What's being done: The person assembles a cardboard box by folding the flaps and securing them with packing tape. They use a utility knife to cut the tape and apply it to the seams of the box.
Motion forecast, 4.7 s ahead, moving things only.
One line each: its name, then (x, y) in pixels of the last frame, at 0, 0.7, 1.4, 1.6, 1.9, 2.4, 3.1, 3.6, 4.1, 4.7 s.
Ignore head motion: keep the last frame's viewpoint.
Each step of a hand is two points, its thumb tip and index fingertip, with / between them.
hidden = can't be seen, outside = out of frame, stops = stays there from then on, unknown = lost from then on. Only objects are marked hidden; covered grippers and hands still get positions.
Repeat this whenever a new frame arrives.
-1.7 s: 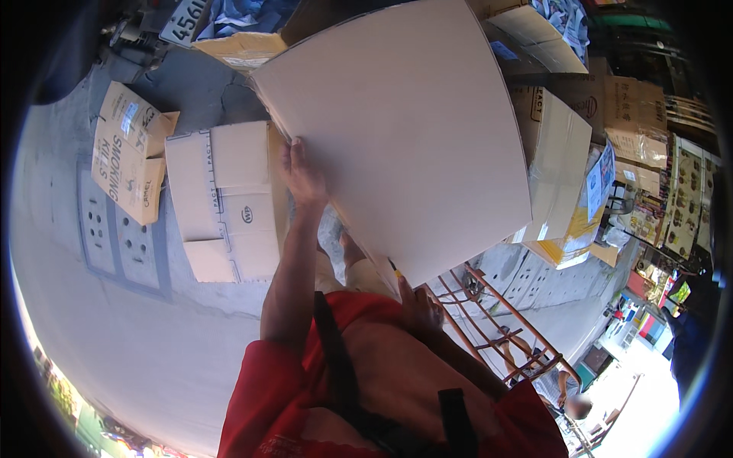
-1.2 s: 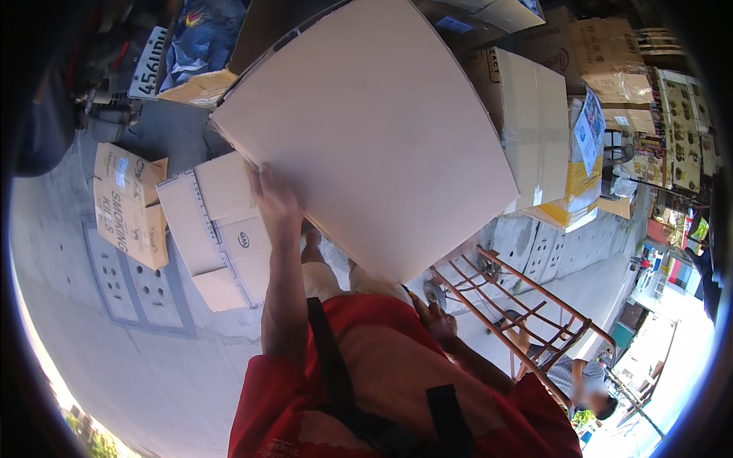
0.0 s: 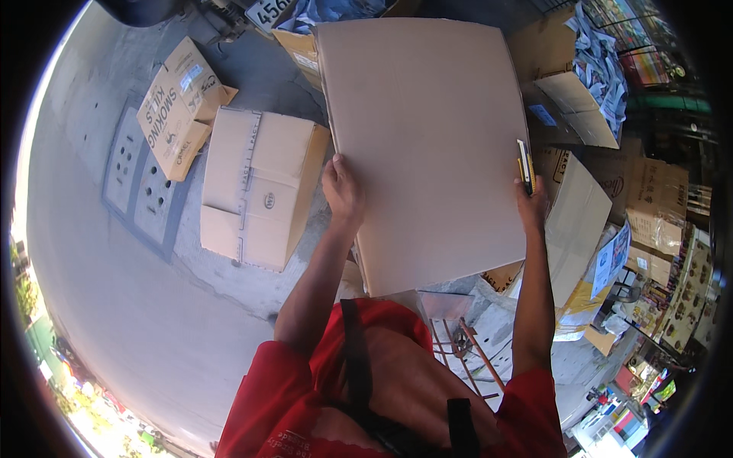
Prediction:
large plain cardboard box: (426, 155) (434, 144) (434, 142) (435, 140) (436, 136) (431, 144) (432, 144) (447, 147) (443, 176) (436, 175)
yellow utility knife: (526, 169) (520, 167) (521, 164) (523, 162) (527, 164) (536, 186) (540, 189) (545, 203) (530, 206) (525, 212)
left hand: (331, 156)/(350, 159) (354, 164)/(333, 160) (353, 172)/(349, 171) (353, 168)/(351, 167) (355, 161)/(351, 155) (380, 172)/(359, 166) (378, 171)/(359, 177) (386, 182)/(356, 166) (386, 193)/(372, 213) (375, 198)/(352, 218)
right hand: (516, 179)/(528, 183) (512, 180)/(524, 180) (513, 178)/(521, 177) (516, 172)/(516, 169) (518, 168)/(519, 167) (527, 185)/(528, 188) (530, 191)/(535, 186) (535, 203)/(539, 202) (520, 211)/(525, 219) (514, 214)/(520, 222)

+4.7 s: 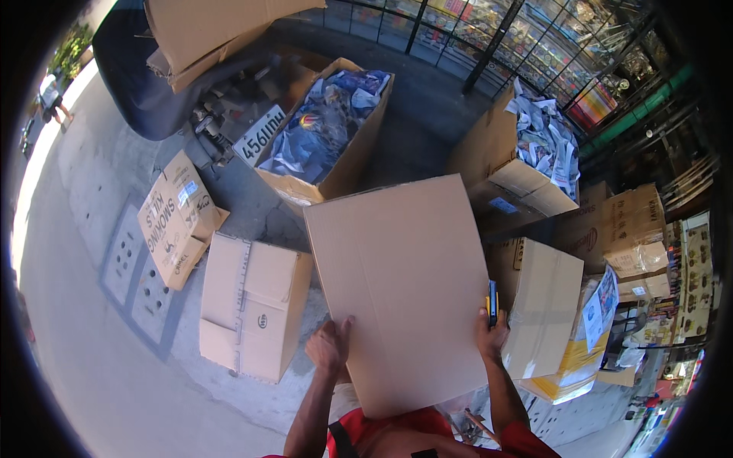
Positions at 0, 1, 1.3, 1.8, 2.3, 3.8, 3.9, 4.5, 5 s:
large plain cardboard box: (403, 292) (404, 272) (398, 268) (380, 280) (384, 279) (388, 286) (388, 285) (392, 276) (408, 270)
yellow utility knife: (493, 305) (508, 270) (503, 267) (492, 240) (345, 196) (349, 191) (349, 191) (337, 201) (392, 192)
left hand: (351, 319)/(334, 337) (374, 289)/(331, 276) (374, 287)/(336, 275) (395, 275)/(363, 248) (397, 274)/(358, 250) (355, 244)/(327, 246) (354, 243)/(326, 246) (350, 244)/(321, 232) (343, 248)/(313, 237)
right hand: (481, 310)/(490, 314) (497, 277)/(508, 276) (493, 275)/(507, 275) (488, 255)/(501, 253) (353, 198)/(349, 188) (357, 209)/(360, 188) (356, 208)/(358, 188) (348, 202)/(349, 191) (406, 193)/(405, 183)

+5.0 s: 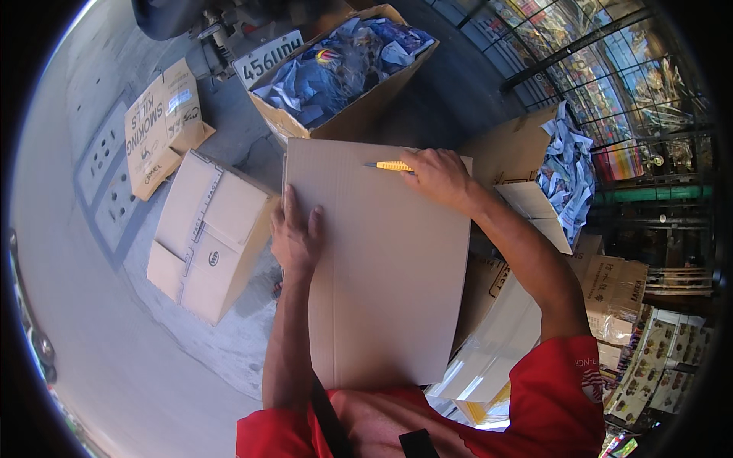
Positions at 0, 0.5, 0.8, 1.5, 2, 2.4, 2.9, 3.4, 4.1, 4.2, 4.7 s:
large plain cardboard box: (380, 261) (383, 260) (382, 259) (380, 256) (442, 278) (442, 278) (376, 259) (382, 252) (391, 283) (395, 291) (422, 275)
yellow utility knife: (393, 166) (484, 175) (502, 177) (549, 204) (515, 334) (514, 338) hidden hidden hidden hidden (534, 370)
left hand: (316, 210)/(287, 188) (311, 209)/(279, 188) (308, 208)/(276, 187) (305, 209)/(273, 188) (616, 444)/(612, 327) unknown
right hand: (408, 174)/(410, 162) (463, 184)/(466, 173) (474, 186)/(476, 174) (536, 215)/(541, 212) (507, 341)/(517, 338) (502, 327)/(517, 318) (460, 147)/(464, 155) (490, 154)/(486, 166) (533, 154)/(528, 166) (542, 156)/(534, 168) (519, 142)/(514, 125)

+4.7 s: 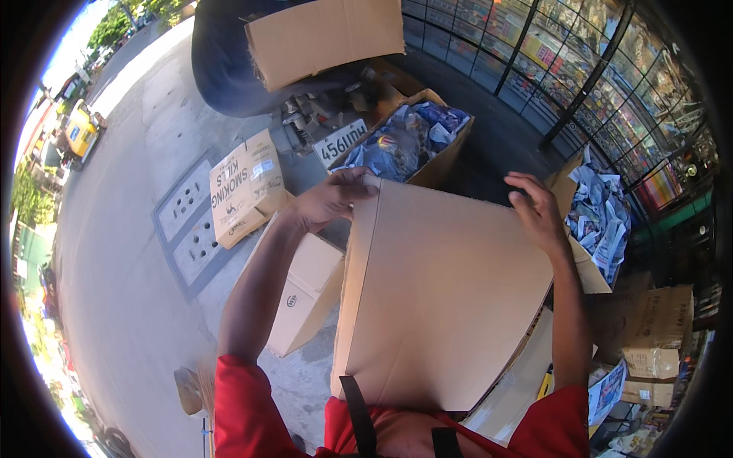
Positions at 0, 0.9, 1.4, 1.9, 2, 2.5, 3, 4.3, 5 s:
large plain cardboard box: (441, 292) (439, 307) (435, 309) (428, 314) (429, 316) (428, 319) (421, 322) (436, 322) (448, 327)
left hand: (376, 187)/(377, 188) (399, 206)/(400, 198) (386, 213)/(389, 202) (380, 223)/(381, 207) (382, 225)/(382, 210) (375, 230)/(373, 220) (371, 218)/(362, 217) (377, 233)/(374, 226) (426, 245)/(429, 216)
right hand: (514, 195)/(512, 183) (403, 192)/(404, 206) (401, 193)/(405, 200) (392, 204)/(401, 210) (392, 204)/(401, 209) (388, 206)/(392, 210) (384, 208)/(389, 212) (392, 226)/(405, 209) (448, 220)/(465, 233)

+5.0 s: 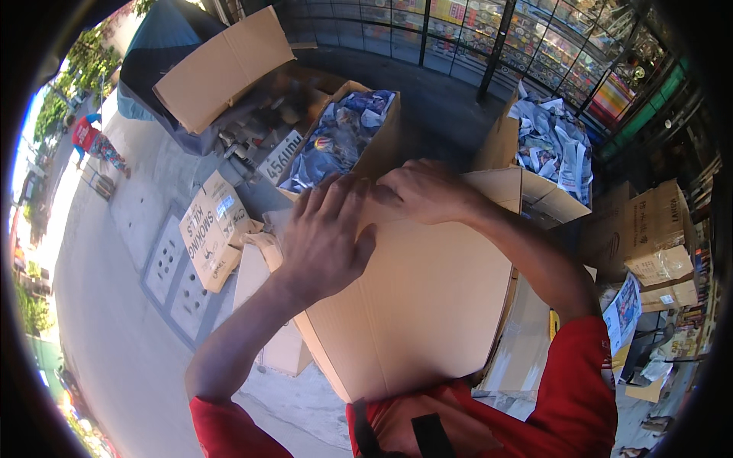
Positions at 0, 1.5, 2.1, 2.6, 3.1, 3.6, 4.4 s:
large plain cardboard box: (403, 292) (435, 302) (438, 302) (441, 301) (436, 301) (423, 307) (396, 303)
left hand: (357, 221)/(349, 194) (491, 210)/(474, 209) (496, 222)/(475, 210) (494, 222)/(476, 205) (486, 231)/(449, 214) (480, 259)/(452, 205) (459, 263)/(443, 209)
right hand: (373, 192)/(399, 200) (498, 185)/(494, 199) (503, 191)/(492, 187) (503, 202)/(498, 196) (513, 190)/(504, 201) (519, 192)/(507, 199) (474, 204)/(484, 197)

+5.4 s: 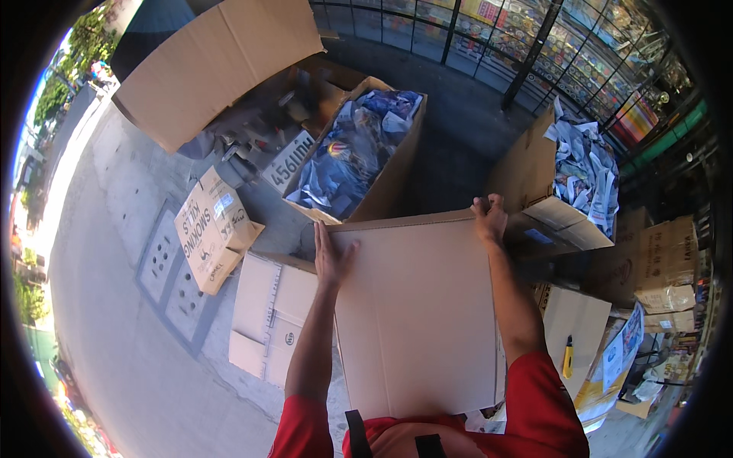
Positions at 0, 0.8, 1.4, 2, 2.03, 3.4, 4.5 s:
large plain cardboard box: (415, 315) (415, 315) (414, 320) (409, 323) (408, 325) (419, 332) (408, 320)
left hand: (357, 243)/(318, 220) (345, 238)/(323, 221) (344, 239)/(327, 228) (349, 241)/(332, 234) (348, 241)/(331, 237) (353, 262)/(336, 251) (308, 241)/(308, 245)
right hand: (477, 195)/(487, 198) (466, 206)/(472, 210) (466, 204)/(471, 215) (465, 207)/(472, 219) (462, 210)/(472, 223) (482, 214)/(488, 222) (496, 208)/(496, 201)

